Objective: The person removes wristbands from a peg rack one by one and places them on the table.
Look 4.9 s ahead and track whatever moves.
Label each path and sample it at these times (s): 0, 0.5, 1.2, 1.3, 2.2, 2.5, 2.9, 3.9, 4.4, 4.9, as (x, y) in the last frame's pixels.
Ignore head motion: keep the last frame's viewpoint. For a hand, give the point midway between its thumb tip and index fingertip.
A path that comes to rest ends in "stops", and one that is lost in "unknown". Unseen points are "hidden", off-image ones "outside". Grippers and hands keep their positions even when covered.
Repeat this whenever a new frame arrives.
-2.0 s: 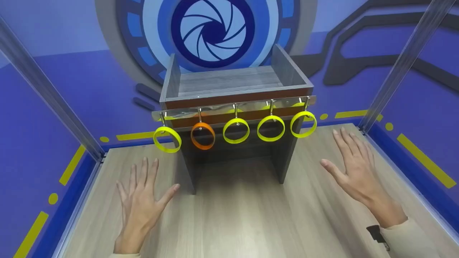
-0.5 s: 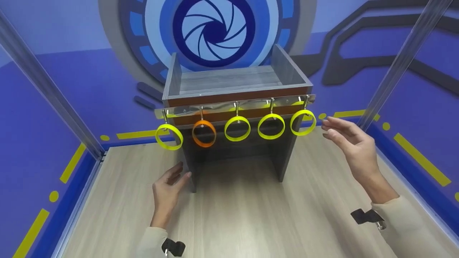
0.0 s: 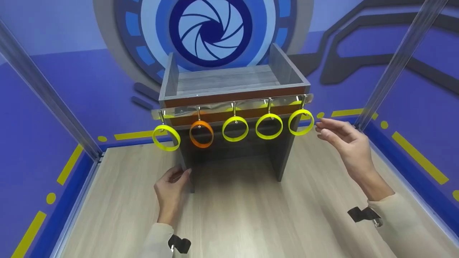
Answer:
yellow wristband: (301, 123) (301, 123) (301, 123) (300, 123) (301, 123) (303, 120) (310, 117) (320, 141) (313, 153) (305, 163)
right hand: (323, 130) (319, 130) (315, 131) (314, 131) (314, 128) (318, 125) (325, 123) (333, 146) (325, 157) (317, 165)

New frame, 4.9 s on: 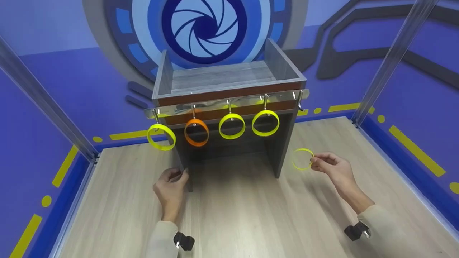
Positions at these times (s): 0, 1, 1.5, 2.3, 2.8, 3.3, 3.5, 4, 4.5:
yellow wristband: (303, 159) (291, 176) (290, 179) stops
right hand: (314, 161) (303, 175) (302, 178) (301, 181) (304, 177) (303, 160) (298, 155) (290, 145) (284, 135)

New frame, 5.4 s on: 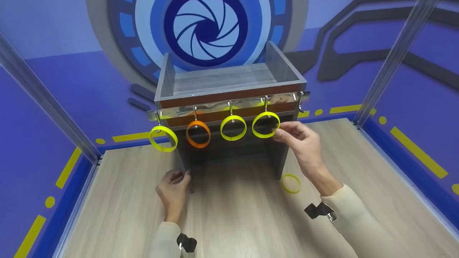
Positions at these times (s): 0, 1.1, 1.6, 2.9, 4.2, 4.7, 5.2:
yellow wristband: (266, 125) (275, 126) (285, 139) (311, 159) (310, 179) stops
right hand: (279, 132) (291, 131) (299, 143) (324, 161) (321, 180) stops

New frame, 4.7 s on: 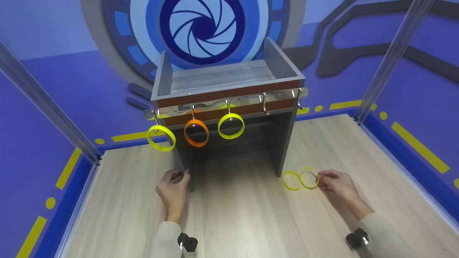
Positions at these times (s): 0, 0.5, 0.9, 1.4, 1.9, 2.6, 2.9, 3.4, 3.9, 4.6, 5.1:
right hand: (320, 178) (319, 180) (321, 178) (316, 170) (302, 160) (278, 149) (270, 144) (258, 139) (248, 135) (245, 132) (247, 129)

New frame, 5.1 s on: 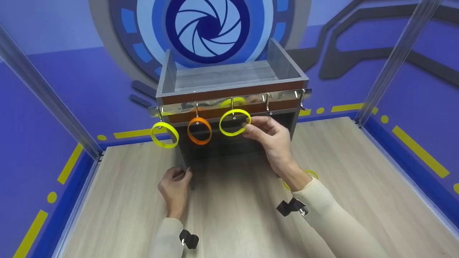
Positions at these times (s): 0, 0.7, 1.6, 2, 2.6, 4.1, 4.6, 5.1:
yellow wristband: (235, 123) (243, 127) (256, 134) (270, 142) (293, 153) (328, 166) (330, 171) (329, 174)
right hand: (250, 128) (258, 133) (270, 137) (284, 143) (306, 154) (339, 169) (342, 173) (340, 176)

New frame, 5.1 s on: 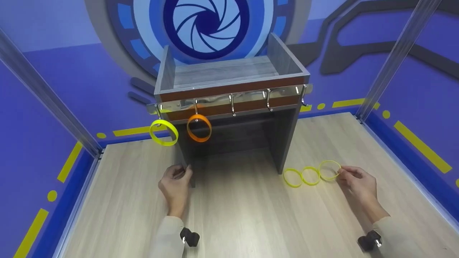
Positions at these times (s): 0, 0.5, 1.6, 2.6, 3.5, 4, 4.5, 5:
right hand: (341, 172) (340, 175) (332, 165) (299, 155) (269, 148) (257, 144) (250, 140) (238, 136)

